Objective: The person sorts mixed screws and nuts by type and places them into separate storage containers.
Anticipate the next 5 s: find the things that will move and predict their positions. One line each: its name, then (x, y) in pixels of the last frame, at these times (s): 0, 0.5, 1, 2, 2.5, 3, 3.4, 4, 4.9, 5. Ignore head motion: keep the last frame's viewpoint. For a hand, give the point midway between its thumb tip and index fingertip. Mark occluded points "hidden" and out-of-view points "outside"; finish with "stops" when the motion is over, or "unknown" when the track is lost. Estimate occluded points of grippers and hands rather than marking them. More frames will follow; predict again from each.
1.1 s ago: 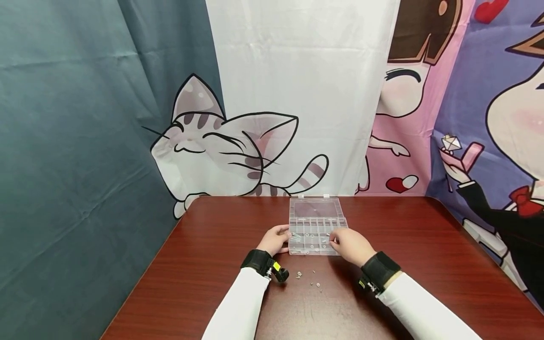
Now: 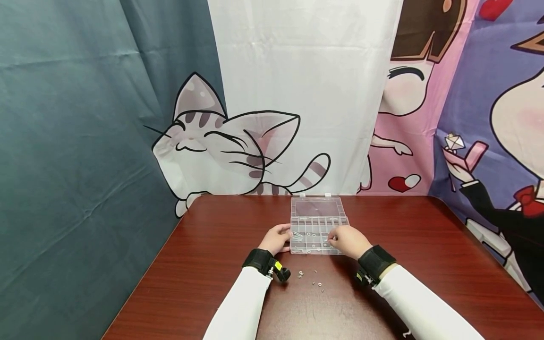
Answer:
small silver nut: (320, 284) (320, 284) (320, 284) (319, 278) (320, 277) (319, 277) (322, 257) (329, 242) hidden hidden
right hand: (323, 242) (320, 247) (314, 279) (316, 282) (318, 281) (318, 281) (317, 258) (324, 244) stops

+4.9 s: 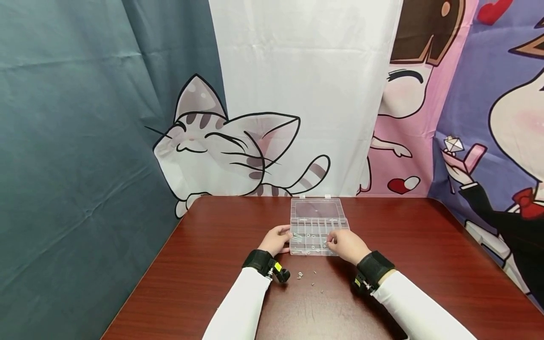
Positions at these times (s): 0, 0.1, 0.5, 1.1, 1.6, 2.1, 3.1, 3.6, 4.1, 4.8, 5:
small silver nut: (300, 275) (300, 275) (300, 275) (300, 275) (299, 274) (299, 274) (299, 274) (304, 268) (329, 241) hidden hidden
right hand: (323, 245) (322, 245) (317, 247) (296, 270) (296, 274) (297, 272) (296, 272) (300, 264) (322, 242) stops

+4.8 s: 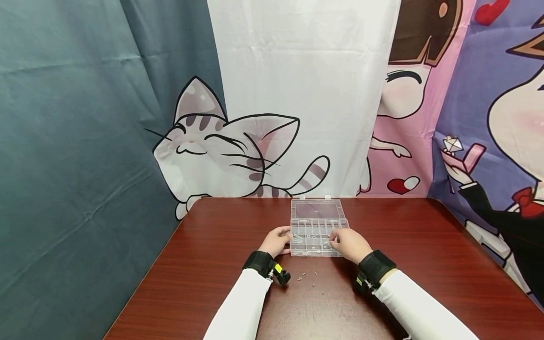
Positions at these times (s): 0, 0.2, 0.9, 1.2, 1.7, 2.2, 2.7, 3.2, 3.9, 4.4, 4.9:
tiny silver screw: (323, 293) (323, 293) (323, 293) (323, 293) (321, 290) (321, 280) (341, 238) (345, 235) hidden hidden hidden
right hand: (324, 243) (325, 244) (318, 287) (317, 293) (318, 292) (319, 282) (336, 240) (339, 235) (337, 236) (336, 235) (319, 248)

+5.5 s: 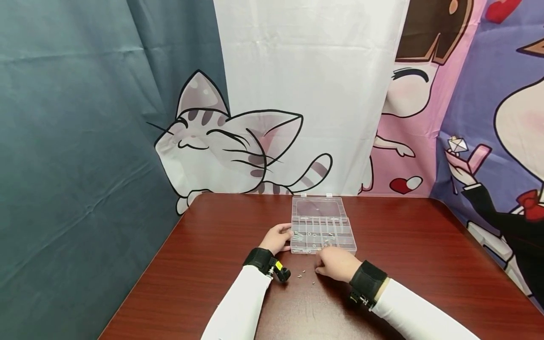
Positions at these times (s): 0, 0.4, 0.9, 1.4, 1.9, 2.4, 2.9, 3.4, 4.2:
tiny silver screw: (315, 271) (315, 271) (312, 271) (312, 270) (314, 269) (328, 241) (347, 232) (347, 232) hidden
right hand: (312, 271) (312, 272) (309, 272) (310, 270) (312, 268) (325, 242) (341, 233) (341, 234) (337, 235)

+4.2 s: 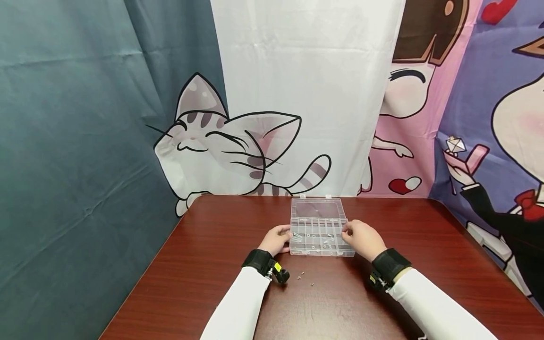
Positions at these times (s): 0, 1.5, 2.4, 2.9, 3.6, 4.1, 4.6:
tiny silver screw: (313, 284) (311, 284) (342, 233) (344, 232) hidden hidden hidden
right hand: (336, 236) (306, 285) (335, 234) (337, 233) (335, 233) (312, 245) (296, 272)

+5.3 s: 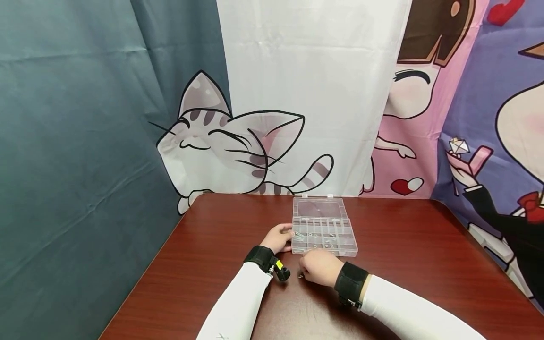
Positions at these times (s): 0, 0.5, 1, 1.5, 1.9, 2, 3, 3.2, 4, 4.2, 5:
tiny silver screw: (303, 272) (311, 264) (344, 233) (348, 231) hidden hidden hidden hidden hidden hidden hidden
right hand: (300, 273) (308, 262) (336, 234) (340, 233) (339, 232) (339, 232) (311, 252) (300, 269) (294, 277) (294, 277) (316, 252)

